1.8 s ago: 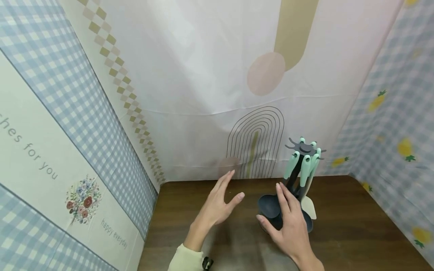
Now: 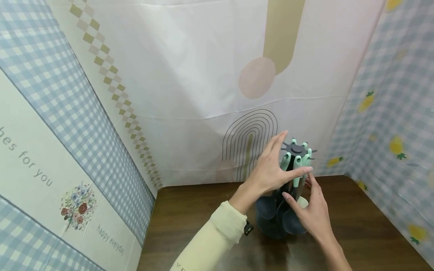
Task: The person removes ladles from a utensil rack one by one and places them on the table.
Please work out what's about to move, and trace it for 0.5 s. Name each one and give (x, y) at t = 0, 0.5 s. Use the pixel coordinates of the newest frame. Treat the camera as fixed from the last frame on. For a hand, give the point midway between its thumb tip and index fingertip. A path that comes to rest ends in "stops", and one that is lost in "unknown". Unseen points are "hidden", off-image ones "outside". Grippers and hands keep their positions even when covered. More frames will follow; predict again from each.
left hand: (299, 148) (312, 143)

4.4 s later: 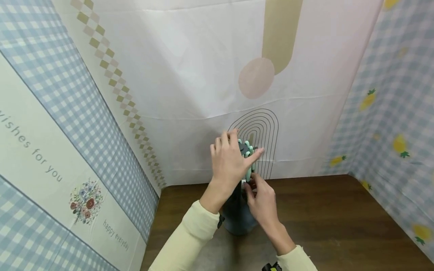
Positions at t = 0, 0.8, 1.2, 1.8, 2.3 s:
grey ladle with mint handle: (249, 182) (259, 189) (262, 189) (265, 189) (270, 194)
left hand: (251, 141) (239, 145) (240, 147) stops
right hand: (247, 180) (256, 182) (259, 182) (262, 182) (268, 184)

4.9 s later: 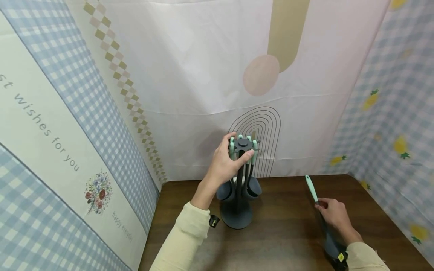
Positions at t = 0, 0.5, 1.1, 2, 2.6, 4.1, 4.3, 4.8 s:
grey ladle with mint handle: (322, 215) (325, 223) (323, 226) (323, 234) stops
right hand: (318, 202) (321, 212) (318, 216) (318, 225) (318, 225) (311, 209) (309, 208) (303, 203)

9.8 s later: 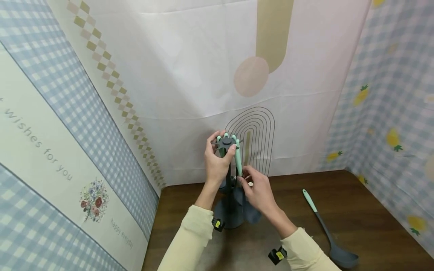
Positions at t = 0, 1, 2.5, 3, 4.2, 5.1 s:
grey ladle with mint handle: (242, 183) (243, 185) (255, 187) (261, 187) (276, 186) (286, 189)
right hand: (240, 175) (240, 175) (252, 175) (258, 175) (273, 174) (283, 177)

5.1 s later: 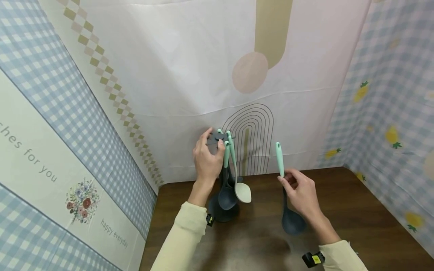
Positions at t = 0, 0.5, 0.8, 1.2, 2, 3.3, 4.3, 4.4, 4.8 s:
grey ladle with mint handle: (284, 187) (287, 190) (291, 192) (296, 197) (298, 207) (302, 219) (304, 224) stops
right hand: (281, 175) (284, 177) (288, 178) (292, 181) (294, 192) (297, 206) (300, 213) stops

